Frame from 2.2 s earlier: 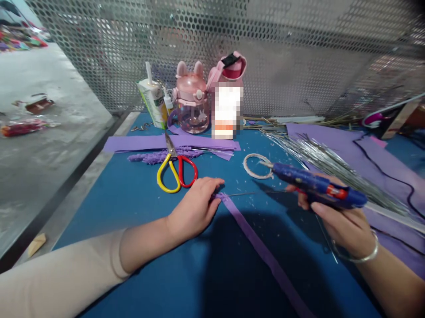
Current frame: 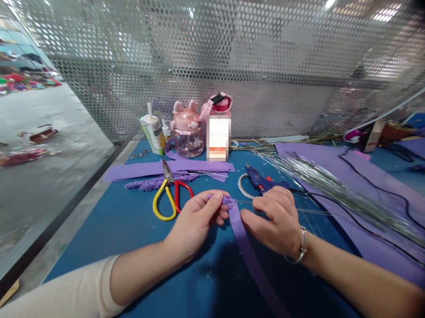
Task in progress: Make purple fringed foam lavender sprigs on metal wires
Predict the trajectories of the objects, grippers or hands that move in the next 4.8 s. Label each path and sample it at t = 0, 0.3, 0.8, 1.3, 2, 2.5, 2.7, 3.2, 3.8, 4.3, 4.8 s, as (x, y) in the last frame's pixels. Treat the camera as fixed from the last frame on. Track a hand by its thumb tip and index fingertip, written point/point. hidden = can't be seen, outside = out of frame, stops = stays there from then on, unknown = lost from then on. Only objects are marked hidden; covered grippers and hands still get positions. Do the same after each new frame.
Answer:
purple fringed foam strip on a metal wire: (234, 213) (249, 214) (249, 211) (236, 229) (234, 222) (236, 222) (237, 222) (237, 223) (239, 227) (238, 232) (239, 237)
left hand: (224, 193)/(230, 197) (232, 203)/(235, 198) (232, 207)/(236, 201) (231, 214)/(226, 235) (227, 214)/(234, 216) (228, 215)/(233, 225) (231, 218)/(235, 224) (229, 225)/(235, 218) (218, 200)/(216, 210) (224, 218)/(224, 195) (226, 233)/(230, 206)
right hand: (248, 211)/(243, 218) (252, 210)/(248, 212) (249, 201)/(248, 207) (245, 221)/(242, 229) (237, 223)/(233, 228) (239, 222)/(233, 225) (239, 222)/(232, 224) (238, 223)/(232, 224) (242, 212)/(237, 215) (239, 218)/(234, 221) (238, 227)/(229, 230)

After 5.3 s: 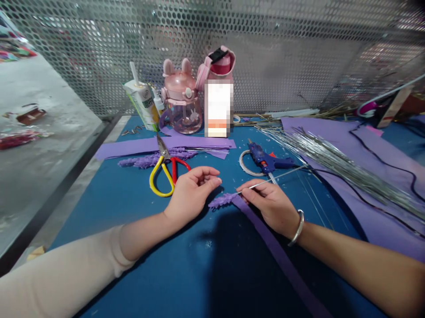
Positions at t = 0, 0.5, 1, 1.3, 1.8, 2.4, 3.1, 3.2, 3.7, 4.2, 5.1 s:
blue hot glue gun: (263, 159) (263, 159) (263, 159) (263, 159) (263, 159) (263, 159) (275, 138) (294, 125) (281, 148) (264, 165) (265, 186)
purple fringed foam strip on a metal wire: (239, 202) (238, 202) (237, 203) (238, 197) (231, 200) (228, 207) (228, 208) (228, 208) (230, 206) stops
white coiled ring: (250, 163) (250, 163) (250, 163) (250, 163) (250, 163) (250, 163) (259, 142) (276, 115) (258, 157) (243, 165) (244, 164)
left hand: (222, 179)/(218, 174) (228, 192)/(235, 190) (228, 196)/(230, 177) (226, 189)/(226, 176) (216, 184)/(224, 184) (218, 192)/(225, 190) (214, 200)/(227, 187) (214, 200)/(228, 188) (215, 200)/(228, 186) (215, 201)/(228, 188) (216, 199)/(227, 183)
right hand: (240, 189)/(236, 193) (242, 190)/(237, 194) (240, 193)/(234, 195) (244, 183)/(238, 188) (251, 284)/(262, 264) (282, 191)/(279, 191) (288, 149)/(283, 134) (302, 141)/(303, 120) (286, 156)/(285, 163) (262, 172)/(253, 174) (272, 198)/(284, 201)

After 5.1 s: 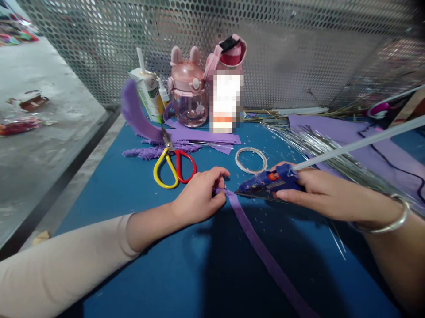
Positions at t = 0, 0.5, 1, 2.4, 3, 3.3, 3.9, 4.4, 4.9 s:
blue hot glue gun: (271, 182) (268, 184) (271, 191) (286, 148) (259, 153) stops
purple fringed foam strip on a metal wire: (235, 203) (236, 205) (236, 204) (234, 201) (240, 226) (232, 190) (238, 193) (239, 197) (249, 200)
left hand: (220, 193)/(231, 178) (220, 194)/(232, 180) (220, 192)/(232, 180) (221, 196)/(230, 190) (227, 216)/(238, 218) (223, 174)/(226, 172) (232, 171)/(232, 180) (234, 177)/(235, 185) (238, 185)/(239, 188)
right hand: (277, 194)/(288, 198) (275, 196)/(289, 198) (277, 206)/(290, 209) (292, 161)/(283, 142) (280, 162)/(265, 151) (269, 195)/(262, 198) (250, 189)/(250, 186) (246, 193)/(249, 193) (247, 194)/(249, 203)

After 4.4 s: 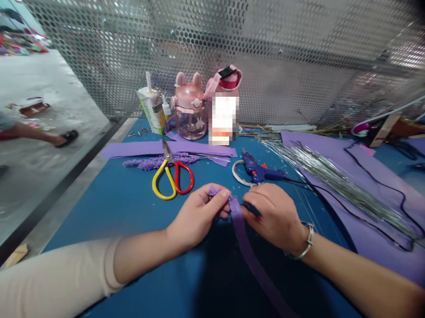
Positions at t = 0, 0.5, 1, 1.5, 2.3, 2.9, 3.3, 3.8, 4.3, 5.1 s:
purple fringed foam strip on a metal wire: (235, 209) (244, 213) (241, 230) (235, 205) (237, 207) (240, 207) (240, 211) (237, 204) (238, 207) (240, 214)
left hand: (230, 190)/(231, 197) (234, 198)/(235, 201) (235, 199)/(238, 203) (227, 188)/(222, 207) (227, 209)/(235, 196) (231, 213)/(235, 188) (226, 192)/(227, 189) (231, 198)/(236, 201) (228, 209)/(234, 199) (234, 201)/(234, 184)
right hand: (241, 205)/(245, 205) (242, 207)/(245, 215) (250, 212)/(257, 220) (257, 210)/(251, 197) (242, 218)/(233, 210) (254, 191)/(252, 192) (255, 189)/(250, 196) (241, 206)/(235, 205) (241, 209)/(236, 207) (246, 199)/(241, 203)

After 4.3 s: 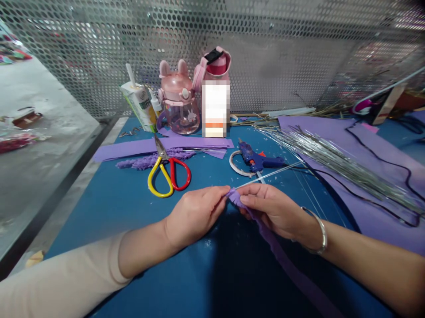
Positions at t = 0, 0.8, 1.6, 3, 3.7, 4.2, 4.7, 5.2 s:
purple fringed foam strip on a metal wire: (236, 198) (238, 205) (242, 205) (228, 188) stops
left hand: (225, 201)/(231, 191) (231, 193)/(230, 175) (218, 189)/(218, 158) (214, 182)/(223, 172) (213, 174)/(216, 178) (217, 177)/(221, 176) (218, 180)/(214, 191) (221, 184)/(222, 186)
right hand: (239, 200)/(234, 198) (243, 189)/(238, 194) (247, 187)/(242, 192) unknown

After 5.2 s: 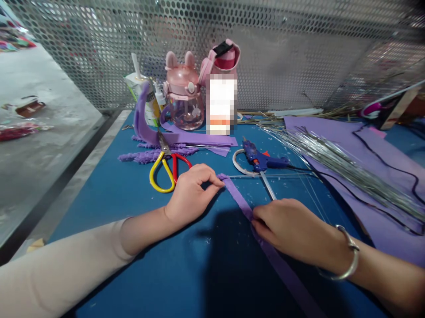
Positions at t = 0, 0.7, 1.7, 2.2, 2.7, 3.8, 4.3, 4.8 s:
blue hot glue gun: (257, 156) (257, 156) (260, 152) (303, 127) (268, 157) hidden (262, 183) (266, 187)
purple fringed foam strip on a metal wire: (232, 189) (231, 221) (235, 212) (230, 199) stops
white coiled ring: (245, 163) (245, 163) (245, 163) (270, 139) (254, 169) (251, 166) stops
left hand: (224, 182)/(225, 184) (225, 196)/(232, 193) (222, 202)/(231, 203) (219, 189)/(225, 190) (219, 189)/(225, 191) (219, 187)/(225, 189) (219, 188)/(225, 190) (219, 188)/(226, 186)
right hand: (256, 218)/(267, 228) (267, 300)/(276, 292) (265, 162)/(261, 148) (298, 138)/(296, 140) (272, 157)/(263, 167) unknown

